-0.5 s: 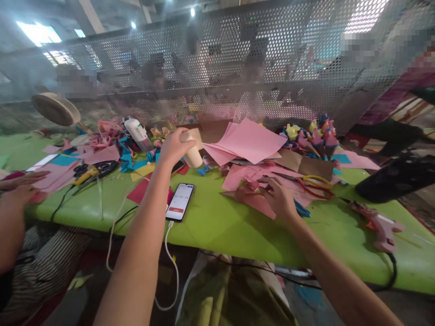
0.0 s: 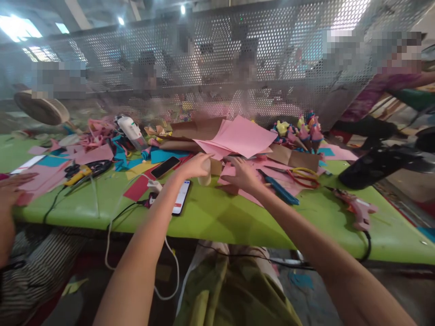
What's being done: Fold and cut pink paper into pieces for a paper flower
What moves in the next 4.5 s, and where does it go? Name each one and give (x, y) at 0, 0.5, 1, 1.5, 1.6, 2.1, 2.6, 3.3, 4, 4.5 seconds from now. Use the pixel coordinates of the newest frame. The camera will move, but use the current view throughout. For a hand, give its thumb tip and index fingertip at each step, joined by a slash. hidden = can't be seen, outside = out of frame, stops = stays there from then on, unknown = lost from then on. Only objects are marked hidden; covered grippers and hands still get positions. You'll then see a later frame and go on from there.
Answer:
beige tissue roll: (205, 172) (210, 172) (211, 168) (208, 171) (208, 171) (207, 171) (209, 156) (184, 160) (182, 157) (182, 157)
beige tissue piece: hidden hidden hidden hidden hidden hidden hidden (245, 168) (254, 173) (252, 189)
left hand: (204, 173)/(215, 154) (212, 168)/(209, 149) (213, 169)/(210, 147) (211, 167)/(206, 155) (207, 170)/(207, 152) (210, 169)/(209, 155) (208, 149)/(204, 139) (191, 156)/(180, 147) unknown
right hand: (223, 177)/(221, 160) (218, 156)/(219, 158) (235, 152)/(242, 155) (254, 151)/(255, 152) (252, 152)/(254, 151) (229, 174)/(226, 165) (227, 165)/(231, 170) (253, 165)/(249, 162) (264, 158)/(256, 148) (251, 189)/(245, 183)

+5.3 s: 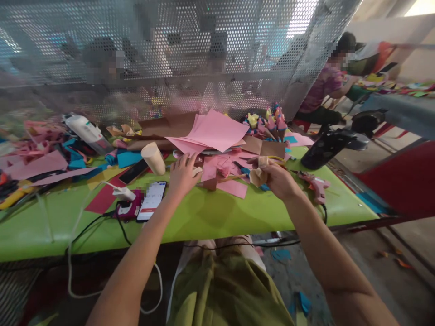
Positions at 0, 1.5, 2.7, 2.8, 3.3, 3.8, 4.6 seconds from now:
brown paper cone: (209, 184) (209, 184) (214, 168) (214, 167) (214, 170) (214, 173) (214, 175)
beige tissue piece: (258, 176) (224, 166) (228, 160) (227, 161) (221, 168) (227, 167) (221, 170)
beige tissue piece: (197, 173) (185, 175) stops
left hand: (202, 172)/(198, 154) (219, 167)/(217, 158) unknown
right hand: (257, 167)/(249, 164) (229, 167)/(232, 158) (232, 164)/(232, 161) (228, 166)/(227, 161) (220, 178)/(216, 174) (226, 168)/(222, 168) (221, 173)/(216, 173)

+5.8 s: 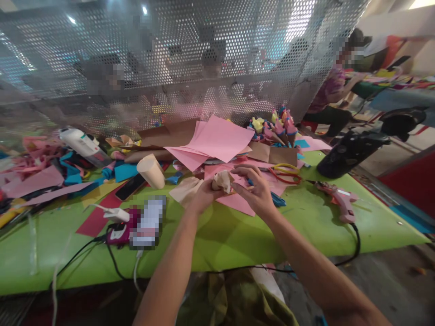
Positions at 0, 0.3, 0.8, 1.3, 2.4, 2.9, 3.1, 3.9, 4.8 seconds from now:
brown paper cone: (218, 187) (220, 186) (218, 183) (223, 188) (222, 187) (192, 171) (176, 169) (195, 173) (199, 178)
beige tissue piece: (186, 191) (186, 191) (186, 191) (186, 191) (186, 191) (186, 191) (186, 191) (207, 176) (197, 168)
left hand: (234, 192)/(229, 185) (232, 193)/(228, 183) (232, 191)/(225, 185) (231, 196)/(227, 189) (231, 195)/(228, 184) (209, 172)/(201, 174) (194, 166)/(186, 171) (208, 175)/(204, 173) (214, 179)/(209, 169)
right hand: (233, 183)/(230, 174) (220, 197)/(217, 186) (223, 193)/(219, 183) (219, 201)/(219, 197) (219, 199)/(219, 195) (226, 183)/(220, 178) (209, 193)/(200, 188) (211, 167)/(210, 167) (205, 182)/(198, 177)

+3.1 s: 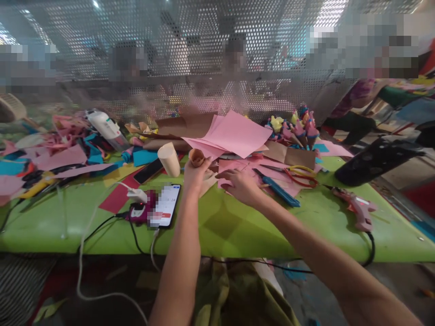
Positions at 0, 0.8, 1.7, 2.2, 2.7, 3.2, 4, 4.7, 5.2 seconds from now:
brown paper cone: (196, 158) (213, 163) (217, 169) (218, 170) (221, 171) (224, 172) (227, 175) (220, 167) (220, 168)
beige tissue piece: (209, 182) (229, 166) (221, 157) (221, 159) (223, 157) (229, 161) (226, 161) (224, 161) hidden
left hand: (215, 156)/(205, 161) (226, 166)/(222, 165) (233, 171)/(227, 161) (232, 168)/(227, 163) unknown
right hand: (223, 185)/(215, 179) (231, 159)/(228, 159) (224, 173)/(218, 168) (222, 175)/(217, 172) (228, 167)/(221, 165) (227, 166)/(230, 159) (231, 173)/(232, 171) (231, 163)/(228, 161) (218, 176)/(214, 173)

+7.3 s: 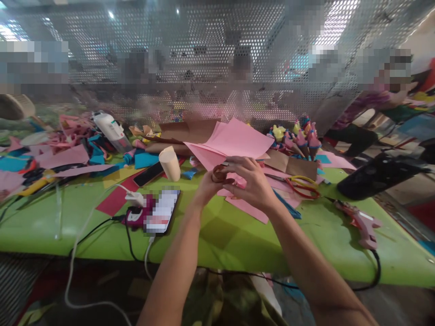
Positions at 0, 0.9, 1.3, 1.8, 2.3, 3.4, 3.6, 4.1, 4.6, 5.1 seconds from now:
brown paper cone: (220, 174) (220, 175) (221, 175) (220, 175) (220, 174) (218, 172) (223, 169) (224, 173) (231, 204) (233, 207)
left hand: (235, 182)/(230, 174) (234, 183)/(227, 178) (237, 183)/(231, 176) (234, 181)/(229, 175) (235, 182)/(227, 176) (222, 168)/(223, 165) (227, 174)/(227, 166) (228, 174)/(231, 174) (235, 208)/(231, 189) (181, 159)/(162, 152)
right hand: (223, 185)/(219, 174) (223, 188)/(219, 182) (223, 185)/(219, 178) (223, 186)/(218, 177) (223, 188)/(218, 179) (238, 169)/(234, 161) (242, 166)/(237, 159) (246, 168)/(240, 163) (243, 168)/(239, 162) (238, 170)/(233, 164)

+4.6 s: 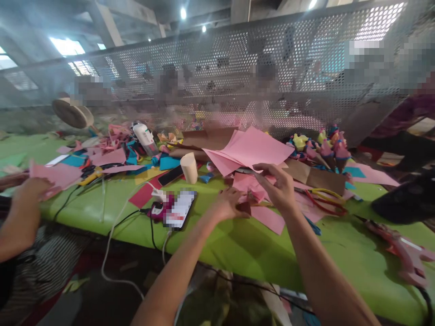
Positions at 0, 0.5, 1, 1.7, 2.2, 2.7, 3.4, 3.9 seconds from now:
beige tissue roll: (190, 168) (190, 165) (236, 183) (235, 190) (234, 195) (230, 192) (196, 164) (192, 166)
beige tissue sheet: hidden hidden hidden (252, 179) (253, 186) (248, 189) (254, 178) (252, 173)
left hand: (248, 214)/(246, 194) (199, 163)/(184, 156) (230, 167)/(229, 166) (224, 167)/(233, 173) (230, 170)/(235, 176) (234, 174)/(229, 172) (199, 154)/(187, 151) (198, 162)/(183, 153)
right hand: (257, 175)/(253, 169) (252, 177)/(247, 171) (246, 174)/(244, 170) (261, 166)/(262, 174) (268, 162)/(263, 170) (245, 175)/(246, 179) (269, 165)/(266, 169) (263, 168)/(263, 168)

